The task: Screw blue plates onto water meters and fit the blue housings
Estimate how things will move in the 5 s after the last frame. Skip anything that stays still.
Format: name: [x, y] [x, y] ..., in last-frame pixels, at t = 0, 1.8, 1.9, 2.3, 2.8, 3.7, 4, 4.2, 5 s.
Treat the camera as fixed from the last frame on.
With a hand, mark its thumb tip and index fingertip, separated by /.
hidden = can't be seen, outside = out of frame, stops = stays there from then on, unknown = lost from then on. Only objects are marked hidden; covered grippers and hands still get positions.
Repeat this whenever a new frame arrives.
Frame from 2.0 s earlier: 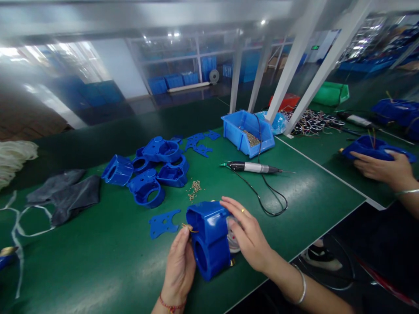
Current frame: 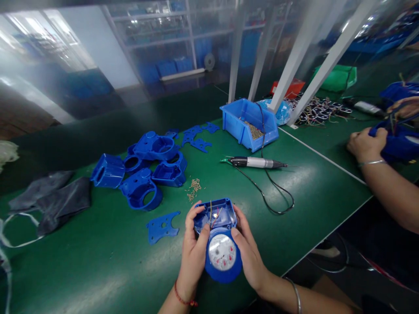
water meter in blue housing: [219, 241] [298, 134] stops
electric screwdriver: [257, 162] [254, 162] [252, 162] [234, 148] [237, 151] stops
water meter with white dial: hidden hidden hidden outside outside [165, 286] [165, 282] [166, 287] [251, 240]
water meter with white dial: hidden hidden hidden outside outside outside outside outside [214, 280]
right hand: [233, 228]/[232, 208] [263, 166]/[264, 160] [257, 168]/[259, 163] [238, 159]/[243, 156] [219, 208]/[218, 191] outside/[116, 305] outside/[134, 283] outside/[141, 288] [251, 258]/[238, 219]

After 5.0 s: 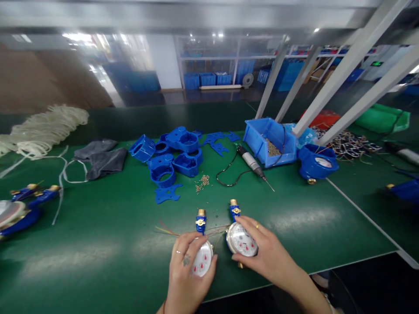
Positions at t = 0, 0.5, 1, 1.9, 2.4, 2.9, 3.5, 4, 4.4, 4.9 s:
electric screwdriver: [252, 163] [252, 163] [252, 163] [252, 163] [252, 163] [252, 163] [252, 163] [247, 158] [288, 145] [340, 151]
water meter with white dial: [242, 240] [256, 243] [258, 243] stops
flat blue plate: [168, 194] [168, 194] [171, 187] [248, 201] [250, 214] stops
left hand: [208, 251]/[207, 239] [214, 254]/[210, 241] [177, 195]/[180, 194] [240, 207]/[237, 204] [244, 207]/[242, 210] [243, 208]/[239, 211] [214, 181]/[211, 182] [206, 183]/[204, 178] [212, 185]/[210, 184] [216, 175]/[215, 177]
right hand: [237, 256]/[235, 218] [254, 260]/[247, 225] [254, 260]/[252, 216] [258, 208]/[262, 210] [258, 216]/[261, 223] [256, 214]/[264, 227] [269, 190]/[270, 186] [245, 162]/[248, 158] [271, 158]/[286, 142] [367, 138]/[348, 131]

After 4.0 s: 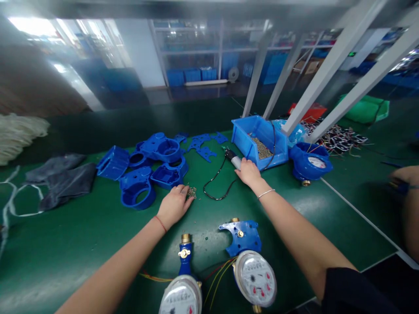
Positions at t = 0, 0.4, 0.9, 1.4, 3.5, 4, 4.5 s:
electric screwdriver: [236, 162] [280, 151] [351, 170] [364, 192] hidden [362, 206] [334, 239]
small screws: hidden hidden [200, 191] [224, 207] [229, 218] [232, 217] hidden
left hand: [192, 198]/[190, 191] [200, 199]/[197, 198] [200, 192]/[200, 195] [225, 205]/[220, 210] [229, 216]/[224, 222] [215, 198]/[222, 208] unknown
right hand: [235, 168]/[238, 162] [262, 167]/[277, 147] [399, 159]/[361, 144] outside/[387, 162] unknown

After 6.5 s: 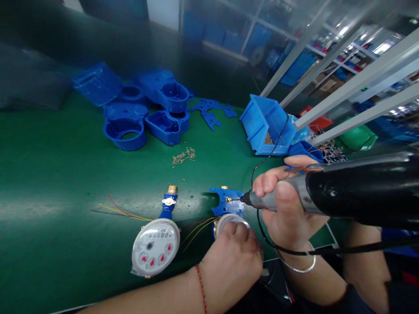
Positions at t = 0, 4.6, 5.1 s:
water meter with white dial: [233, 232] [253, 237] [253, 237]
left hand: [256, 253]/[252, 247] [240, 206]/[231, 219] [239, 208]/[231, 214]

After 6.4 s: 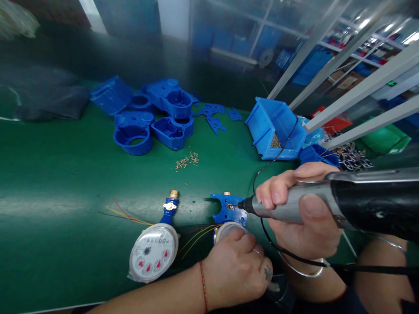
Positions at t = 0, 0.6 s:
electric screwdriver: [331, 201] [310, 204]
right hand: [306, 197]/[307, 178] [267, 193]/[280, 182]

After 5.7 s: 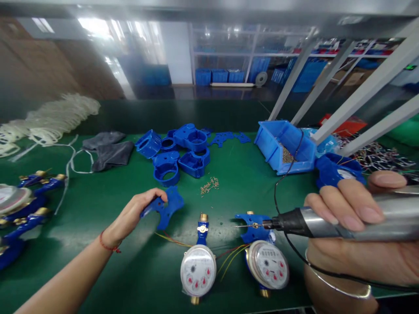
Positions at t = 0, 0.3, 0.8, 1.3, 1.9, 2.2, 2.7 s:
electric screwdriver: hidden [341, 215] [278, 207] [249, 198] [308, 198] [288, 192] [268, 189]
water meter with white dial: [198, 270] [198, 270] [198, 270] [198, 270] [221, 257] [217, 244] [217, 244]
flat blue plate: [166, 206] [199, 219] [203, 230] [198, 227] [217, 221] [217, 219] [219, 225]
left hand: [163, 197]/[168, 202] [192, 218]/[197, 206] [197, 217]/[200, 219] [191, 228]/[195, 211] [232, 277]/[238, 252] [207, 213]/[206, 205] [214, 211]/[206, 223]

